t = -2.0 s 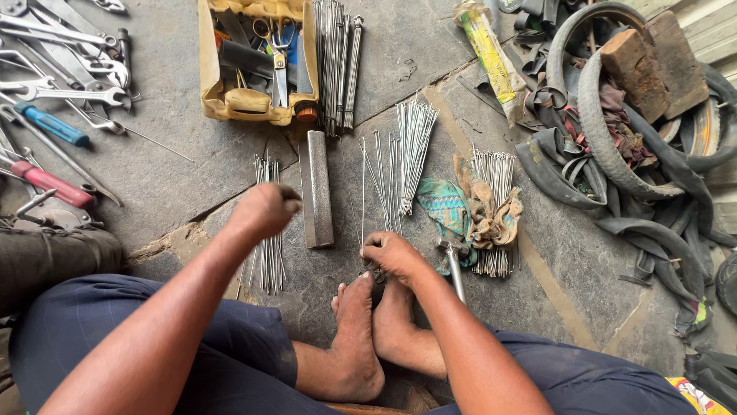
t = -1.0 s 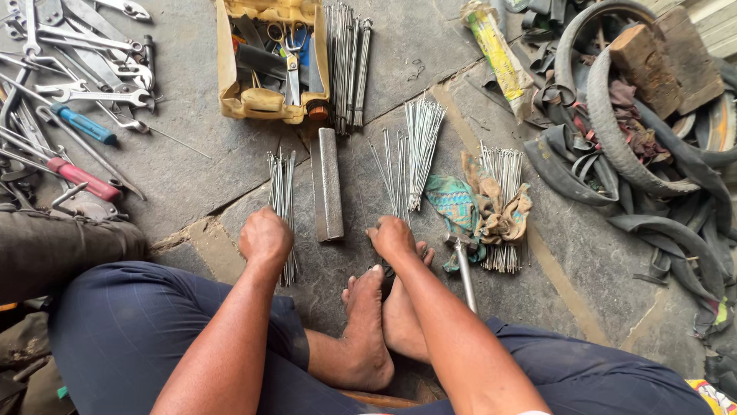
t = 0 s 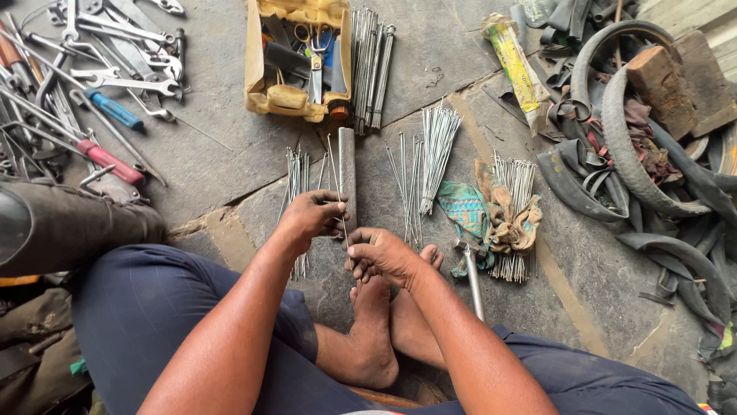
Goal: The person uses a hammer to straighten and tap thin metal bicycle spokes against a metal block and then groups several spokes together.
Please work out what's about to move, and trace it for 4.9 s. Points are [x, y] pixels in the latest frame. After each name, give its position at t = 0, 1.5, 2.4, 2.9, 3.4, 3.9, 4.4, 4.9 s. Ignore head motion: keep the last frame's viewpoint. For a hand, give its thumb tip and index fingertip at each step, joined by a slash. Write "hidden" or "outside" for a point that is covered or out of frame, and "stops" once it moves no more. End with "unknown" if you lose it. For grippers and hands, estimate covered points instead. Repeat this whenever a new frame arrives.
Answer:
thin metal bicycle spoke: [337, 190] [317, 192] stops
small bunch of metal spokes: [409, 190] [397, 187] [397, 179] [388, 192] [395, 204] [393, 213] [371, 226] [366, 234]
left hand: [341, 205]/[345, 200] [293, 216]/[297, 211] [307, 213]/[306, 210] [361, 191]/[356, 169] [391, 213]/[396, 194] [388, 220]/[390, 206] [377, 203]/[373, 205] [372, 202]/[373, 205]
right hand: [350, 249]/[346, 249] [399, 225]/[404, 227] [395, 213]/[405, 212] [384, 215]/[387, 201] [375, 223]/[381, 221] [374, 230]/[377, 226] [375, 235]/[377, 238] [369, 245]/[361, 250]

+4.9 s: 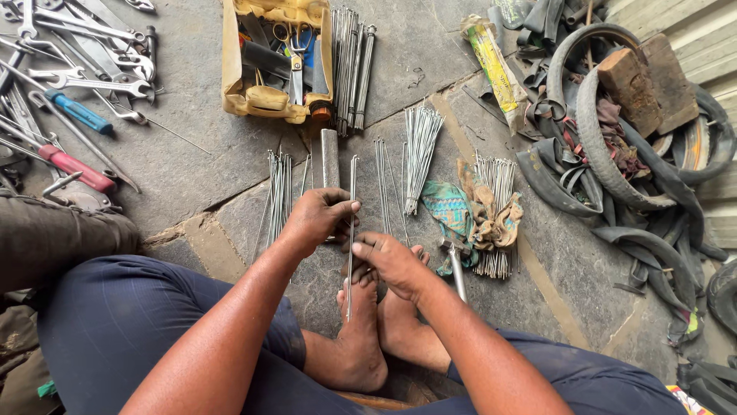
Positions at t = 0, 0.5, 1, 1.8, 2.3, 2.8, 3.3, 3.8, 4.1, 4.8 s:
small bunch of metal spokes: [351, 236] [358, 240] [358, 241] [367, 231] [370, 229] [314, 222] hidden hidden hidden hidden
thin metal bicycle spoke: hidden hidden hidden [357, 214] [348, 217] [217, 150] [249, 137] [291, 159] [299, 161] [301, 154]
left hand: [356, 204]/[357, 207] [355, 203]/[360, 206] [357, 203]/[359, 208] [358, 215]/[361, 214] [347, 224]/[350, 222] [231, 152]/[234, 148] [256, 149]/[255, 145] [296, 157]/[297, 161] [310, 153]/[303, 160] [316, 159]/[309, 163]
right hand: [354, 247]/[345, 253] [358, 241]/[350, 250] [359, 239]/[352, 248] [365, 233]/[362, 241] [368, 231]/[363, 237] [304, 231]/[307, 233] [298, 233]/[291, 247] [334, 229]/[327, 240] [342, 227]/[334, 239] [349, 222]/[330, 236]

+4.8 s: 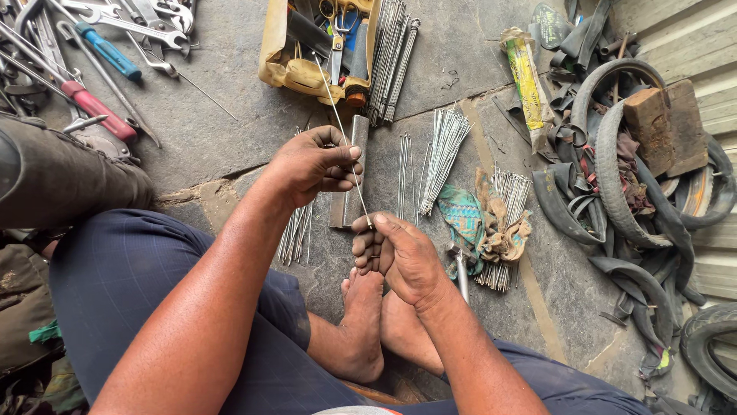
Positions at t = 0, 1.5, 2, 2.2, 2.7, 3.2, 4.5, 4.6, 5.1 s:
thin metal bicycle spoke: [343, 141] [357, 146] [354, 154] [351, 155] [347, 147] [346, 145] [339, 152] stops
left hand: [356, 148]/[348, 150] [360, 155]/[364, 157] [361, 164]/[363, 165] [362, 166]/[354, 171] [367, 163]/[351, 169] [366, 170]/[349, 172] [358, 164]/[351, 169] [359, 163]/[344, 170] [359, 160]/[350, 165]
right hand: [382, 217]/[359, 228] [377, 224]/[362, 234] [377, 229]/[363, 238] [375, 228]/[362, 238] [377, 226]/[363, 237] [370, 229]/[358, 239] [374, 227]/[369, 231] stops

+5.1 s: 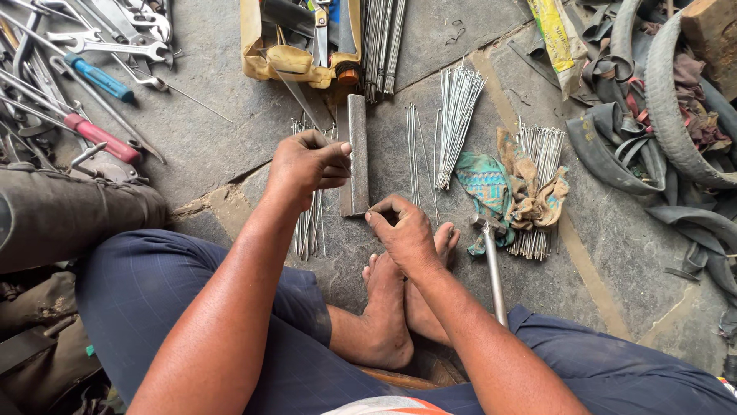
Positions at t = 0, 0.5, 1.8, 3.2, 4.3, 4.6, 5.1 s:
thin metal bicycle spoke: [321, 136] [220, 84] [349, 114] [346, 115] [350, 119] [350, 120] [352, 132]
left hand: [344, 145]/[336, 151] [235, 103]/[242, 95] [368, 142]/[367, 138] [364, 140]/[371, 134] [368, 141]/[369, 137] [373, 143]/[370, 143] [374, 147]/[375, 141]
right hand: [369, 216]/[373, 215] [317, 252]/[321, 242] [406, 222]/[409, 213] [429, 207]/[405, 213] [429, 198]/[428, 179] [424, 201]/[423, 184] [430, 197]/[430, 180]

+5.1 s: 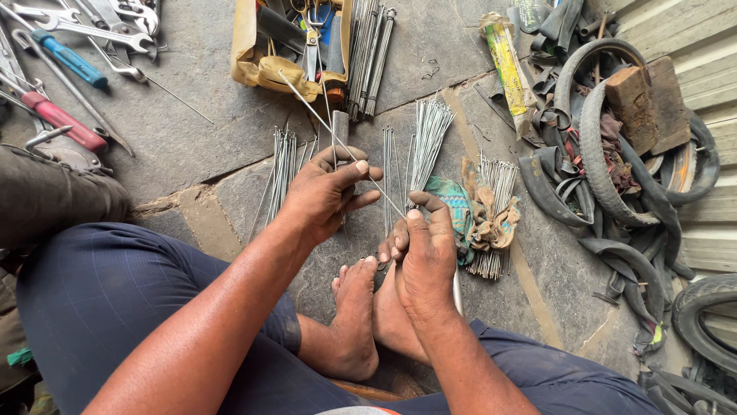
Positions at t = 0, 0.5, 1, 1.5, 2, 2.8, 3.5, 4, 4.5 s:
thin metal bicycle spoke: [343, 146] [340, 152] [303, 155] hidden hidden hidden hidden hidden hidden
thin metal bicycle spoke: [332, 133] [316, 121] [301, 147] [299, 123] [346, 144] [347, 131] [332, 130] [323, 134] [337, 145]
left hand: [362, 162]/[363, 157] [359, 158]/[348, 168] [287, 196]/[283, 186] [311, 136]/[330, 136] [357, 151]/[358, 147] [379, 169]/[381, 164] [368, 160]/[373, 152] [336, 171]/[340, 165] [338, 184]/[343, 181]
right hand: [412, 212]/[412, 197] [395, 221]/[404, 197] [417, 210]/[411, 201] [418, 211]/[416, 201] [427, 206]/[424, 200] [429, 208]/[430, 200] [433, 207]/[434, 199] [434, 209]/[435, 200] [443, 211]/[430, 194]

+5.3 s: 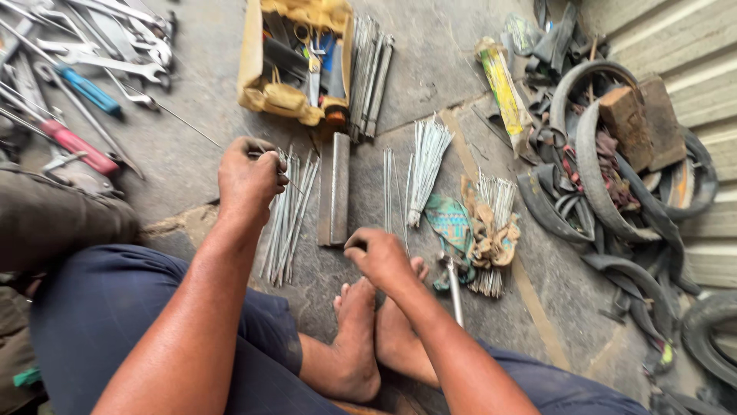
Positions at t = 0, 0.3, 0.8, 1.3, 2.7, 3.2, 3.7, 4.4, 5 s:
thin metal bicycle spoke: [280, 173] [256, 142] [380, 181] hidden hidden hidden hidden hidden hidden
thin metal bicycle spoke: hidden hidden hidden hidden [400, 200] [392, 196] [396, 198] [396, 192] [395, 185]
left hand: [273, 156]/[274, 150] [282, 161]/[280, 159] [382, 220]/[379, 226] [299, 241]/[295, 238] [302, 208]/[292, 209] [317, 212]/[309, 210] stops
right hand: [347, 250]/[349, 242] [338, 146]/[338, 128] [382, 183]/[380, 186] [475, 196]/[470, 188] [420, 226]/[419, 216] [380, 235]/[390, 232] [386, 236]/[390, 228] [379, 227]/[387, 230] [374, 215]/[384, 216]

